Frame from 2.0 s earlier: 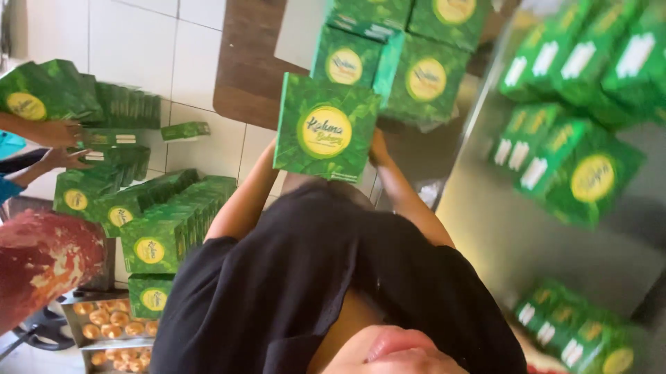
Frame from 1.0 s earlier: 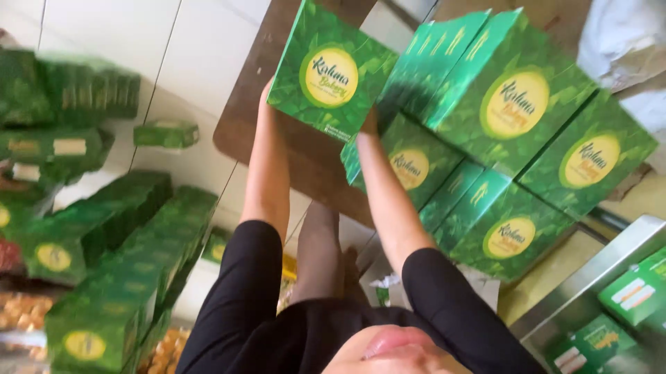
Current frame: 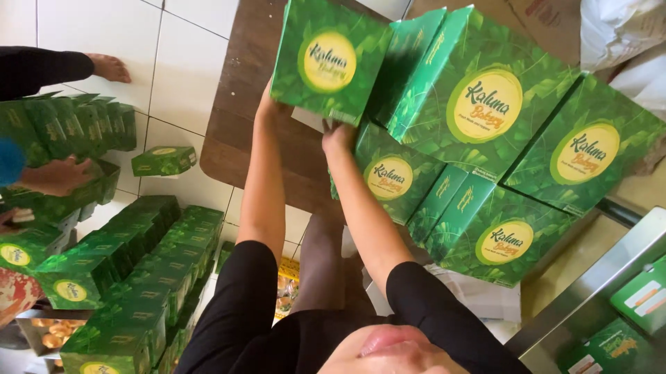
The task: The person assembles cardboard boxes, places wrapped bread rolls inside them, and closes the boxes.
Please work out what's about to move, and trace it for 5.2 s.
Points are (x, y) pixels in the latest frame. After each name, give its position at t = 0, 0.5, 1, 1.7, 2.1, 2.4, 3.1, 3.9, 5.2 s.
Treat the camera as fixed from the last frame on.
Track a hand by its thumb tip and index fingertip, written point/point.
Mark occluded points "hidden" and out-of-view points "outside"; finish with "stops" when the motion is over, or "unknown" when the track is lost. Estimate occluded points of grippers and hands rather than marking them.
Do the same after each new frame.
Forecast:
stack of green bakery boxes: (328, 64) (35, 151) stops
left hand: (287, 65)/(297, 57) (222, 49)/(240, 42) (248, 219)/(239, 218) (341, 175)/(334, 164) (435, 154)/(433, 136) (483, 143)/(484, 131) (613, 45)/(628, 22) outside outside
right hand: (350, 112)/(343, 108) (276, 178)/(273, 168) (324, 234)/(328, 230) (390, 211)/(384, 199) (471, 195)/(464, 184) (520, 187)/(514, 174) (633, 105)/(665, 113) (660, 97)/outside outside

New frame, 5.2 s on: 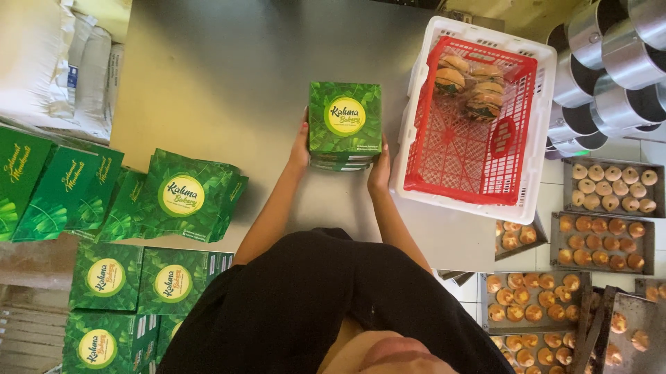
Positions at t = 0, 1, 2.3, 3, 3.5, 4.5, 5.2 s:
stack of green bakery boxes: (344, 125) (358, 173) (203, 327) outside (71, 357) (28, 301) (28, 301)
left hand: (304, 122)/(308, 108) (302, 163)/(313, 155) (240, 285)/(250, 273) (186, 369)/(197, 352) (145, 335)/(149, 322) outside (179, 256)/(175, 252)
right hand: (387, 144)/(380, 130) (378, 167)/(368, 160) (299, 246)/(291, 244) (233, 305)/(227, 304) (197, 275)/(189, 276) (177, 321)/(177, 326) (262, 184)/(262, 187)

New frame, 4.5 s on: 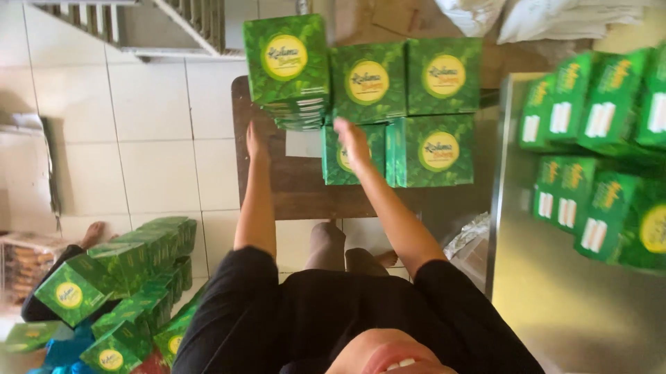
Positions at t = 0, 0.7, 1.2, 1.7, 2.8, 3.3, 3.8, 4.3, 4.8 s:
green bakery box: (633, 223) (633, 223) outside outside outside outside outside outside outside
left hand: (251, 123)/(252, 119) (474, 119)/(479, 108) outside outside outside outside outside outside outside
right hand: (344, 123)/(336, 122) (659, 204)/(638, 197) outside outside outside outside outside outside outside

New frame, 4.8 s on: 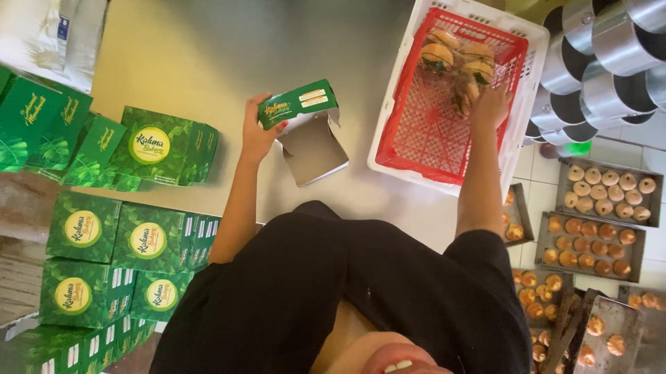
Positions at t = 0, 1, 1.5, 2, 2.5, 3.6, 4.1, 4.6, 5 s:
green bakery box: (307, 133) (302, 142) (303, 144) (312, 153) (324, 158) (312, 149) (315, 145) (313, 143) (309, 140)
wrapped bread roll: (465, 98) (312, 162) (308, 164) (307, 169) hidden hidden hidden hidden hidden
left hand: (286, 122)/(271, 95) (288, 133)/(284, 107) (296, 144)/(279, 99) (291, 159)/(267, 118) (288, 172)/(282, 138) (278, 159)/(278, 140) (281, 165)/(281, 142) (281, 166)/(290, 146) (207, 134)/(190, 109)
right hand: (483, 95)/(486, 95) (326, 142)/(329, 138) (310, 153)/(323, 130) (312, 163)/(319, 146) (334, 193)/(338, 203) (341, 175)/(358, 154) (348, 175)/(352, 157) (353, 181)/(349, 160) (340, 176)/(332, 156)

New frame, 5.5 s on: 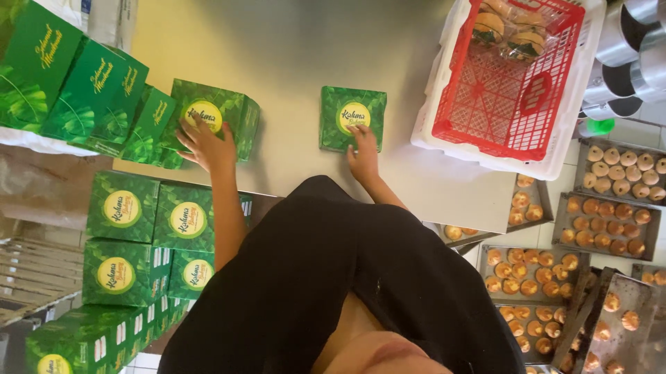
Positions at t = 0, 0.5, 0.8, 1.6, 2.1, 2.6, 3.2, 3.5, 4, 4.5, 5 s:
green bakery box: (206, 118) (216, 120) (230, 129) (309, 72) (346, 93) (349, 103) (341, 108) (344, 102) (366, 96) (380, 105) (377, 104)
left hand: (225, 125)/(192, 112) (240, 132)/(209, 115) (255, 144)/(227, 124) (284, 105)/(266, 85) (312, 115)/(295, 100) (316, 123)/(310, 112) (318, 120)/(324, 119) (334, 110)/(337, 107) (354, 122)/(360, 119) (345, 99)/(338, 49) (339, 100)/(332, 54)
right hand: (352, 148)/(348, 126) (272, 130)/(280, 123) (266, 126)/(277, 123) (352, 97)/(363, 81) (388, 112)/(387, 109) (392, 119)/(391, 115) (391, 121)/(396, 112) (354, 148)/(377, 109) (392, 128)/(411, 91) (418, 114)/(418, 75) (504, 26)/(508, 13)

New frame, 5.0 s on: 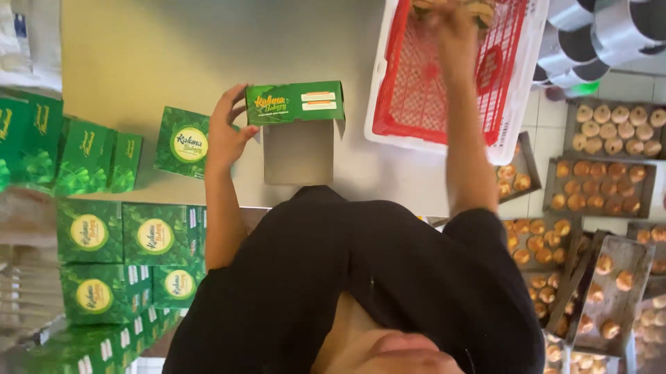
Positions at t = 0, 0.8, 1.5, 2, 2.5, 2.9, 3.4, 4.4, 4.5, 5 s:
green bakery box: (298, 130) (297, 132) (294, 102) (286, 104) (302, 116) (306, 120) (298, 115) (296, 111) (299, 111) (302, 116)
wrapped bread roll: (427, 8) (426, 8) (366, 119) (297, 124) hidden hidden hidden hidden hidden hidden
left hand: (262, 128)/(244, 83) (264, 133)/(239, 92) (254, 93)/(234, 53) (253, 102)/(236, 56) (282, 155)/(264, 109) (289, 169)/(284, 146) (279, 159)/(260, 123) (253, 142)/(248, 123) (273, 149)/(269, 127) (276, 162)/(274, 141)
right hand: (432, 24)/(433, 11) (441, 3)/(449, 4) (422, 110)/(409, 103) (310, 103)/(317, 98) (346, 136)/(347, 133) (355, 151)/(360, 143) (339, 134)/(342, 127) (323, 133)/(336, 120) (325, 131)/(337, 119) (333, 129)/(342, 119)

